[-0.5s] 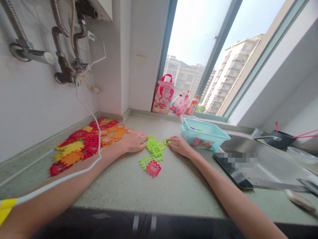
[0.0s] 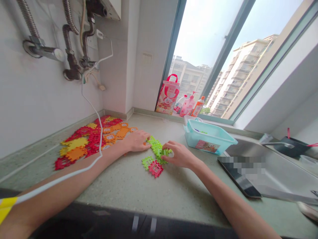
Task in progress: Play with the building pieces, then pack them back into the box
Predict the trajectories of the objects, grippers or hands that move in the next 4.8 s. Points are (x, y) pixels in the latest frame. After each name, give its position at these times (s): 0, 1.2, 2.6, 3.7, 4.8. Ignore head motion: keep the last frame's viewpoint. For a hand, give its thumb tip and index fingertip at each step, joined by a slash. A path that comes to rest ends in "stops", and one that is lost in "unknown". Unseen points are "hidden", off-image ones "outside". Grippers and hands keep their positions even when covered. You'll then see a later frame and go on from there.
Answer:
lime green building piece: (167, 152) (198, 128) hidden hidden hidden
lime green building piece: hidden (162, 158) (162, 158) (162, 158) (168, 154)
left hand: (151, 146)/(148, 142) (152, 145)/(147, 142) (150, 143)/(148, 137) (146, 145)/(155, 146) (152, 148)/(154, 138)
right hand: (162, 156)/(163, 151) (194, 128)/(196, 124) (171, 143)/(169, 138) (163, 151)/(163, 142) (169, 153)/(169, 150)

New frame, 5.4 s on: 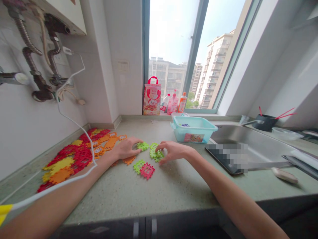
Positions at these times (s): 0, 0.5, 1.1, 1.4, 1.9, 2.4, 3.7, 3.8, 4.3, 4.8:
red square building piece: (147, 171) (147, 171) (147, 171) (147, 171) (147, 171) (147, 171) (147, 171) (147, 171) (147, 171) (153, 165)
lime green building piece: (139, 166) (139, 166) (139, 166) (139, 166) (139, 166) (139, 166) (139, 166) (139, 166) (140, 165) (143, 158)
lime green building piece: (158, 156) (157, 153) (157, 154) (157, 155) (157, 155) (157, 155) (157, 153) (156, 151) (157, 145) (171, 123)
lime green building piece: hidden hidden (153, 146) (154, 144) (182, 118) hidden hidden hidden hidden hidden
left hand: (141, 150)/(143, 144) (143, 151)/(143, 145) (140, 150)/(142, 139) (140, 148)/(139, 136) (140, 147)/(140, 135) (146, 153)/(147, 137) (140, 153)/(143, 148) (140, 153)/(143, 146) (135, 174)/(148, 159) (139, 165)/(143, 156)
right hand: (159, 165)/(156, 154) (156, 160)/(157, 154) (158, 157)/(157, 153) (156, 149)/(156, 145) (180, 120)/(183, 116) (151, 150)/(145, 149) (162, 148)/(157, 147) (162, 148)/(158, 147) (163, 141)/(161, 136) (179, 123)/(179, 119)

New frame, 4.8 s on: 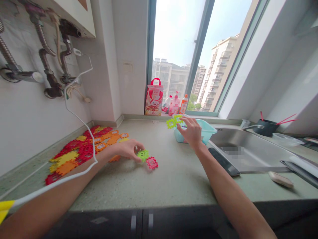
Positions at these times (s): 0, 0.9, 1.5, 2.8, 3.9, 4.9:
red square building piece: (152, 163) (153, 162) (153, 162) (154, 153) (148, 140) (148, 140)
lime green building piece: (143, 155) (148, 148) (192, 118) hidden hidden hidden
orange building piece: hidden hidden hidden (129, 154) (129, 154) (115, 159)
left hand: (139, 162)/(143, 154) (149, 153)/(147, 148) (147, 151)/(146, 147) (128, 138)/(127, 138) (96, 146)/(100, 142) (94, 162)/(94, 151)
right hand: (179, 124)/(179, 120) (152, 150)/(146, 146) (192, 122)/(191, 116) (154, 158)/(152, 155) (151, 153)/(148, 153) (107, 167)/(107, 147)

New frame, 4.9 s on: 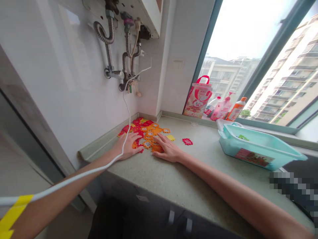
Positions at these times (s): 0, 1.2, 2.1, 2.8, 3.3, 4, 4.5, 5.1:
orange building piece: (157, 149) hidden (214, 155) (203, 152) (273, 136) hidden hidden hidden
orange building piece: hidden hidden (185, 148) (185, 148) (185, 148) (187, 149) (186, 149) (239, 126)
left hand: (142, 146)/(142, 137) (150, 146)/(151, 135) (176, 152)/(182, 144) (177, 158)/(184, 145) (176, 156)/(181, 145) (177, 155)/(182, 146) (177, 148)/(178, 138) (174, 145)/(174, 136)
right hand: (153, 154)/(153, 137) (179, 164)/(171, 150) (213, 159)/(210, 153) (207, 154)/(204, 148) (270, 134)/(277, 131) (192, 155)/(187, 150) (192, 153)/(189, 149) (242, 134)/(240, 129)

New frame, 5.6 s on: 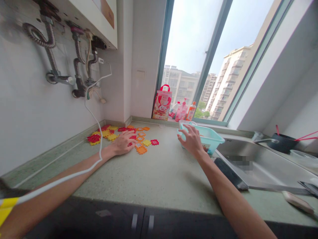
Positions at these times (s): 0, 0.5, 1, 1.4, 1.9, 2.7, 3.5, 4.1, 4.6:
yellow square building piece: (147, 142) (147, 142) (147, 142) (147, 142) (147, 142) (161, 156) stops
orange building piece: (141, 150) (151, 157) (155, 144) hidden hidden hidden hidden hidden hidden
orange building piece: hidden (145, 152) (149, 154) (148, 155) (183, 125) hidden hidden hidden hidden
orange open-frame building piece: hidden hidden hidden hidden hidden (152, 156) (151, 153) (154, 156) (205, 124)
left hand: (135, 145)/(136, 145) (142, 155)/(141, 154) (144, 158)/(147, 154) (141, 148)/(140, 138) (142, 139)/(145, 134) (155, 156)/(148, 154) (140, 131)/(144, 135) (127, 130)/(126, 131) (123, 146)/(119, 140)
right hand: (179, 135)/(179, 132) (150, 164)/(152, 159) (156, 149)/(155, 146) (154, 159)/(151, 157) (186, 131)/(185, 127) (164, 149)/(163, 148) (155, 153)/(155, 150) (158, 160)/(155, 156) (203, 128)/(205, 126)

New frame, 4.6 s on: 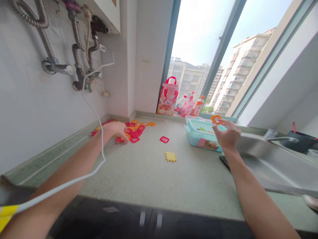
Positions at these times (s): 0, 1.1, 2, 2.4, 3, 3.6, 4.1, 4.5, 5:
orange building piece: hidden (158, 155) (161, 152) (171, 138) hidden hidden hidden hidden hidden
orange building piece: hidden hidden hidden (161, 149) (160, 152) (207, 119) hidden hidden hidden
orange building piece: hidden hidden hidden hidden (153, 147) (149, 142) (154, 145) (162, 146) (162, 147)
left hand: (128, 142)/(124, 136) (148, 137)/(145, 135) (150, 135)/(146, 133) (155, 158)/(158, 153) (158, 157)/(155, 153) (153, 149)/(151, 148) (154, 150)/(155, 151) (155, 153)/(162, 153) (152, 137)/(155, 134)
right hand: (214, 125)/(217, 122) (161, 161)/(160, 158) (164, 157)/(163, 155) (172, 143)/(170, 139) (170, 157)/(168, 154) (206, 124)/(209, 120) (188, 134)/(186, 131) (171, 145)/(168, 142) (162, 152)/(163, 148)

